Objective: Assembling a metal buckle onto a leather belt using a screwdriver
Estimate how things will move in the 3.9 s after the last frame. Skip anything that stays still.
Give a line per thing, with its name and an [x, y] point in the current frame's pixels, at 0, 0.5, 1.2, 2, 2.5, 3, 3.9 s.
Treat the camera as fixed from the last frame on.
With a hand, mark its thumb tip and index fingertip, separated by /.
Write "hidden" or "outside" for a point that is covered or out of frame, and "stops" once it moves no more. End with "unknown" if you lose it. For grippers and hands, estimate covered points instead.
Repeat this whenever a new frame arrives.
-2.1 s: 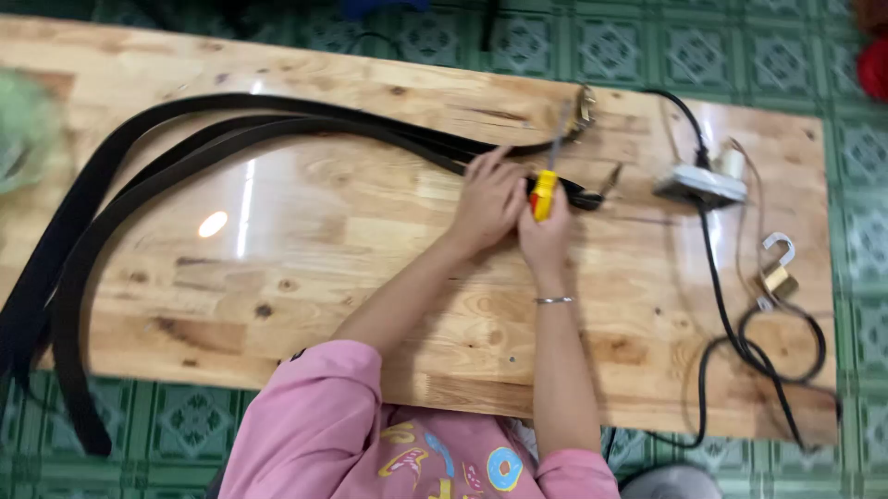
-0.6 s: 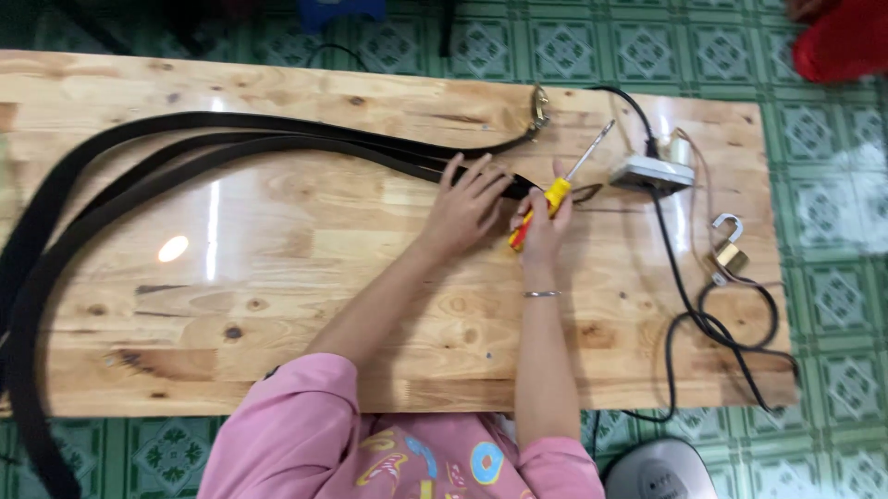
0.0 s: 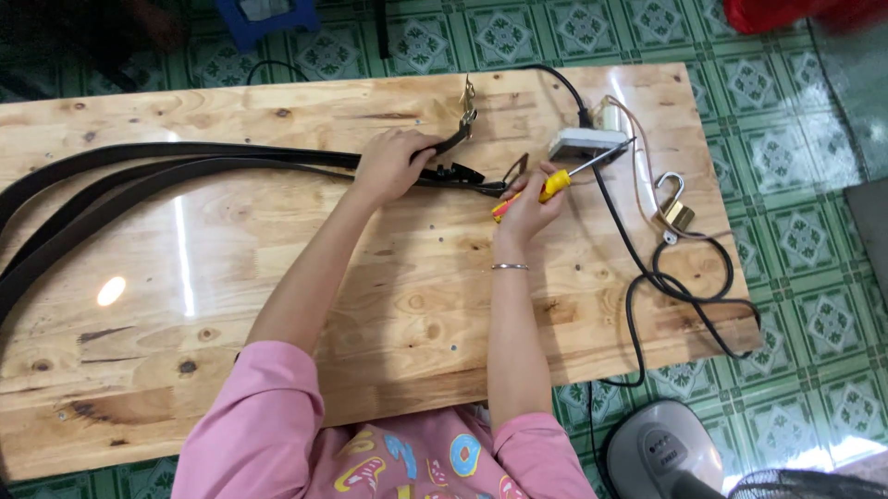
yellow and red screwdriver: [558, 180] [561, 181] [561, 177] [569, 182] [574, 186] [547, 214] [461, 211]
black belt with gold buckle: [118, 152] [128, 153] [62, 169] [80, 161] [94, 156] [113, 145] [134, 163]
dark brown belt with pin buckle: [146, 186] [151, 183] [97, 214] [105, 210] [115, 219] [112, 215] [153, 232]
black belt with dark buckle: [118, 182] [118, 182] [54, 217] [325, 162] [345, 168] [337, 183] outside
left hand: [434, 150]/[440, 143] [434, 168]/[449, 156] [445, 182]/[428, 164] [454, 173]/[447, 167] [472, 163]/[464, 159] [436, 199]/[436, 184] outside
right hand: [534, 172]/[545, 166] [537, 171]/[547, 167] [539, 169]/[546, 163] [545, 173]/[553, 167] [553, 173]/[560, 170] [531, 206]/[536, 201] [456, 204]/[455, 202]

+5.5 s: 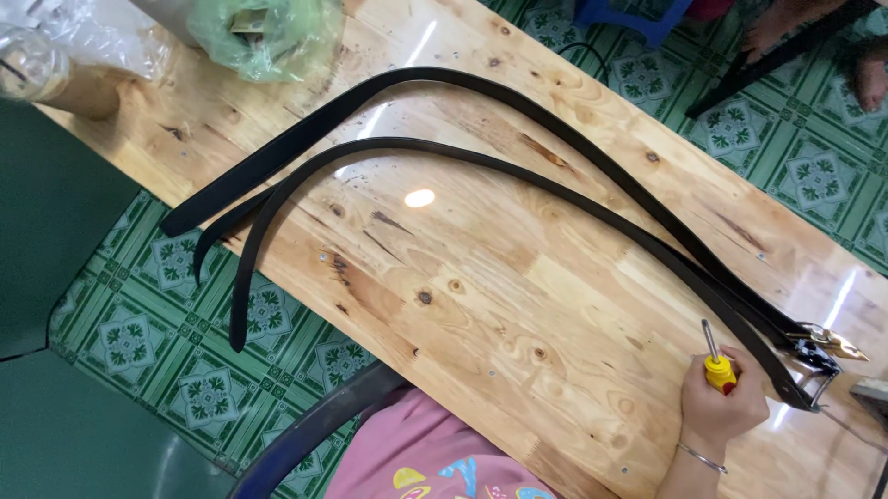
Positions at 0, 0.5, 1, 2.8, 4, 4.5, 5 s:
yellow and red screwdriver: [717, 366] [721, 362] [721, 365] [717, 371] [721, 387] stops
plastic cup of iced coffee with straw: [58, 80] [58, 80] [58, 80] [8, 281] outside outside outside
right hand: [714, 359]/[725, 350] [716, 356]/[727, 347] [718, 359]/[729, 349] [715, 367]/[724, 356] [713, 385]/[725, 378] stops

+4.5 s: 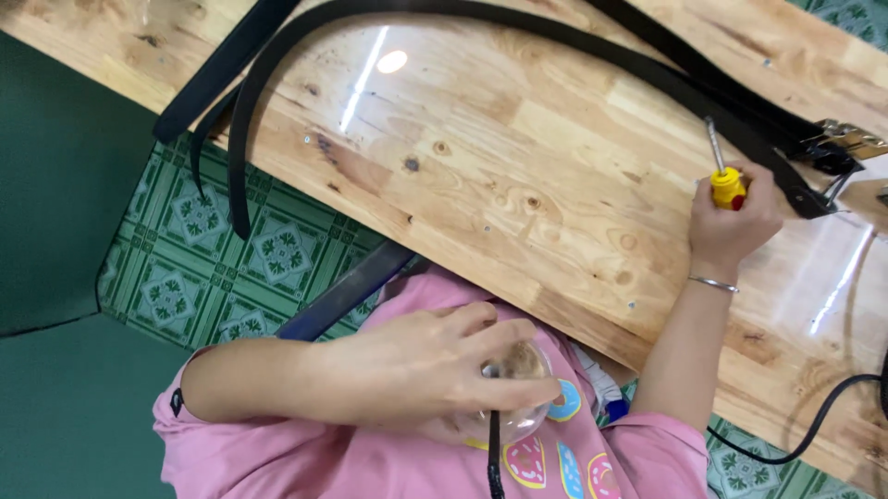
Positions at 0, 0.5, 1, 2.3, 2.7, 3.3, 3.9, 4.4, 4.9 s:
yellow and red screwdriver: [726, 182] [722, 184] [713, 179] [705, 194] [716, 189] [745, 174] [874, 227] [870, 206] [880, 230]
dark brown belt with pin buckle: [465, 8] [465, 8] [465, 8] [465, 8] [465, 8] [465, 8] [450, 3] [469, 2] [483, 2]
plastic cup of iced coffee with straw: [511, 388] [500, 379] [457, 340] [17, 14] [62, 20] [117, 32] hidden hidden hidden
left hand: [498, 434]/[557, 390] [475, 408]/[542, 385] [431, 380]/[489, 338] [49, 1]/outside outside [103, 46]/[119, 49] [567, 398]/[571, 409] [572, 404]/[593, 404] [667, 330]/[690, 345]
right hand: [715, 182]/[730, 169] [711, 183]/[725, 170] [709, 181]/[717, 167] [698, 193]/[709, 180] [709, 191]/[722, 176] [744, 167]/[766, 157] [847, 201]/[856, 212] [838, 194]/[829, 209] [861, 207]/[866, 202]

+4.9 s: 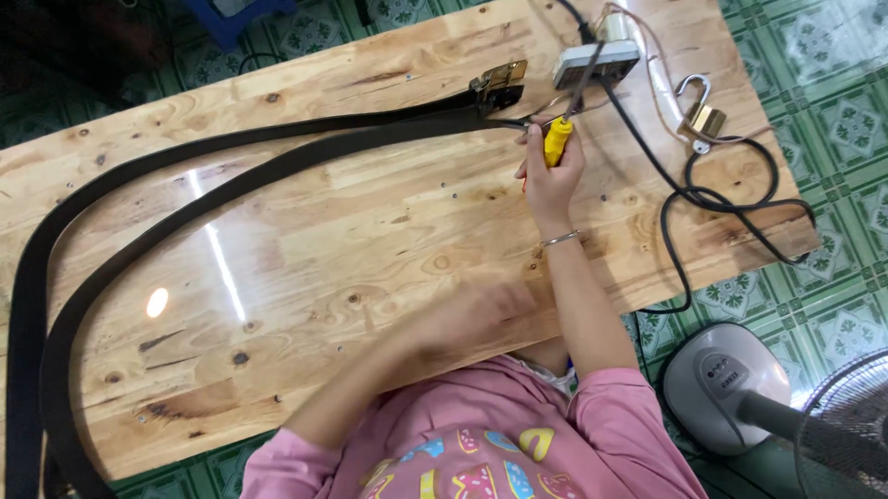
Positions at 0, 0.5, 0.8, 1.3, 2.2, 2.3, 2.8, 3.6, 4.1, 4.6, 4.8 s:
yellow and red screwdriver: [561, 130] [559, 131] [566, 127] [573, 129] [529, 142] [515, 147] [513, 148] [503, 141] [495, 144] [506, 121] [499, 131]
left hand: [504, 321]/[530, 314] [498, 167]/[502, 126] [484, 159]/[495, 157] [489, 156]/[483, 181] [480, 149]/[475, 189] [480, 146]/[478, 189] [437, 145]/[457, 137] [416, 118]/[420, 91] [394, 114]/[412, 84] [445, 132]/[437, 99] [444, 130]/[421, 93]
right hand: [536, 127]/[537, 121] [535, 129]/[539, 116] [537, 128]/[545, 127] [544, 128]/[550, 135] [547, 134]/[517, 147] [533, 140]/[505, 153] [521, 144]/[496, 154] [501, 141]/[484, 147] [493, 162]/[477, 140] [497, 148]/[523, 91] [494, 156]/[499, 110]

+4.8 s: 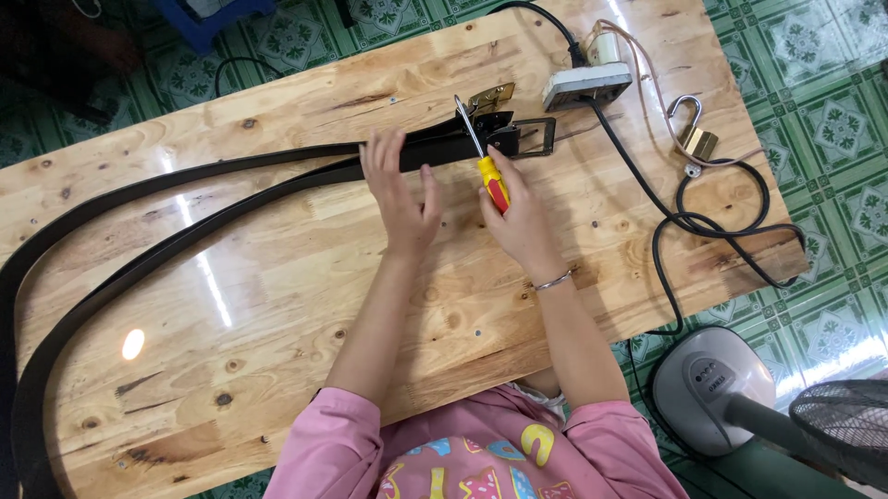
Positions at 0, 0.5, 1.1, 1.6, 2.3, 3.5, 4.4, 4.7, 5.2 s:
yellow and red screwdriver: [487, 166] [494, 164] [490, 159] [496, 156] [497, 158] [503, 142] [503, 146] stops
left hand: [429, 165]/[404, 131] [428, 162]/[396, 123] [439, 164]/[425, 134] [436, 169]/[421, 132] [439, 170]/[413, 125] [445, 172]/[424, 124] [442, 171]/[423, 125] [444, 175]/[428, 124] [445, 176]/[434, 126]
right hand: [482, 191]/[487, 145] [486, 189]/[493, 142] [490, 191]/[493, 147] [493, 188]/[499, 148] [495, 188]/[500, 148] [508, 167]/[528, 157] [513, 169]/[532, 169] stops

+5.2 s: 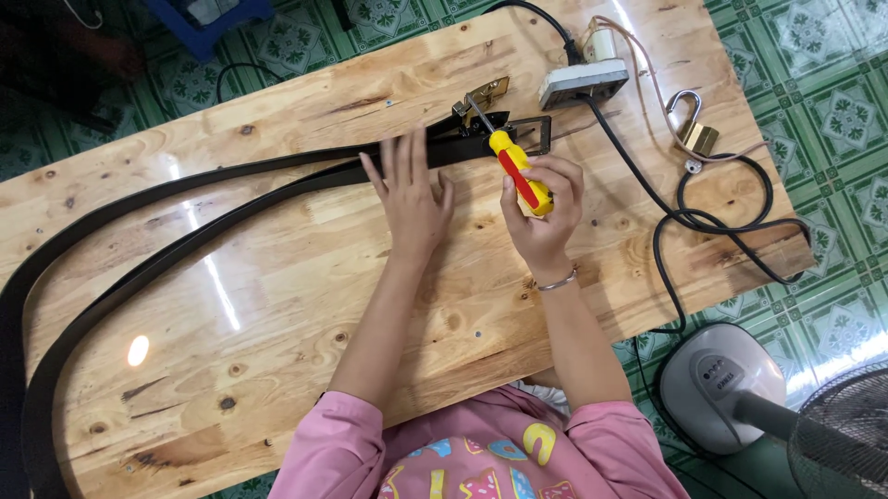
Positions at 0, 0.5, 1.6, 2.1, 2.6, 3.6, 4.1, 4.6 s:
yellow and red screwdriver: [502, 144] [500, 150] [505, 148] [509, 158] [567, 147] [554, 179] [552, 184] [538, 184]
black belt with gold buckle: [117, 207] [117, 207] [118, 209] [117, 215] [117, 214] [125, 222] stops
black belt with dark buckle: [444, 136] [444, 136] [444, 136] [344, 175] [337, 180] [302, 214] stops
left hand: [441, 177]/[428, 127] [439, 171]/[415, 130] [439, 179]/[430, 145] [436, 176]/[432, 147] [442, 177]/[438, 164] [449, 201]/[447, 182] [447, 204]/[454, 180] [458, 216]/[467, 185]
right hand: [508, 175]/[525, 172] [505, 177]/[522, 174] [514, 176]/[533, 173] [532, 177]/[555, 183] [610, 185]/[632, 191] [633, 183]/[645, 169] [621, 190]/[641, 178] [606, 181]/[623, 170]

